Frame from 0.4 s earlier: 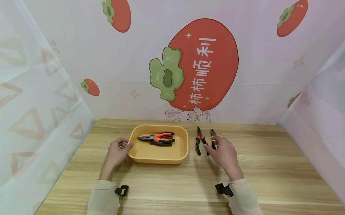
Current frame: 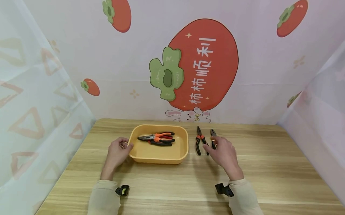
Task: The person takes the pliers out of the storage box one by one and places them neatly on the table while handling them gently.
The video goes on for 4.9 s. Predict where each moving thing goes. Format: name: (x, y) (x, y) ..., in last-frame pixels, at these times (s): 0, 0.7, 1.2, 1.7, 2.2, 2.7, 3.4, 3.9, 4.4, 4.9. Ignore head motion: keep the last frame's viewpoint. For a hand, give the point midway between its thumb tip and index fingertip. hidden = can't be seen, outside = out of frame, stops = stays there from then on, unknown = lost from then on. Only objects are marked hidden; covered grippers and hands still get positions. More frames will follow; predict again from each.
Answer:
right hand: (205, 143) (197, 142) (187, 140) (178, 138) (171, 135) (165, 134) (162, 134) (160, 135) (158, 137) (157, 139)

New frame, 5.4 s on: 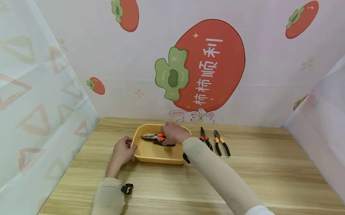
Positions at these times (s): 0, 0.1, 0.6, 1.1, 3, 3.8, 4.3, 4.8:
orange and black long-nose pliers: (161, 137) (161, 137) (160, 137) (160, 137) (162, 138) (160, 137) (159, 132) (158, 127)
right hand: (159, 139) (160, 140) (160, 140) (162, 140) (166, 143) (164, 142) (161, 137) (161, 133)

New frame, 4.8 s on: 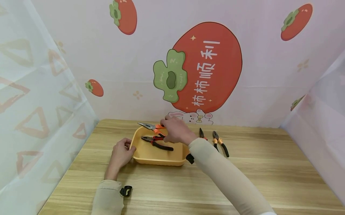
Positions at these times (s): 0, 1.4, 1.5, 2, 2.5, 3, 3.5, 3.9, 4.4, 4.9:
orange and black long-nose pliers: (157, 128) (165, 127) (167, 127) (178, 127) (183, 128) (185, 130) (190, 129) (195, 130) (201, 130) (209, 132)
right hand: (160, 134) (167, 133) (169, 133) (179, 133) (185, 135) (186, 136) (192, 136) (196, 137) (203, 138) (210, 139)

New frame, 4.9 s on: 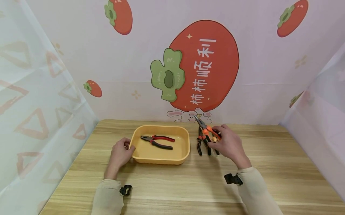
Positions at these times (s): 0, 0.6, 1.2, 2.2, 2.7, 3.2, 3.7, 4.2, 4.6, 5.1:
orange and black long-nose pliers: (207, 130) (215, 133) (223, 134) (229, 136) (234, 137) (238, 138) (243, 138) (243, 139) (240, 138) (239, 138)
right hand: (209, 137) (215, 140) (223, 141) (229, 144) (233, 145) (238, 146) (241, 145) (242, 147) (239, 145) (238, 146)

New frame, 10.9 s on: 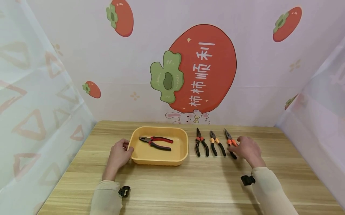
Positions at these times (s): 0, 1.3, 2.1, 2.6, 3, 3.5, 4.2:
right hand: (232, 145) (218, 144) (210, 145) (202, 145) (193, 143) (185, 143) (174, 140)

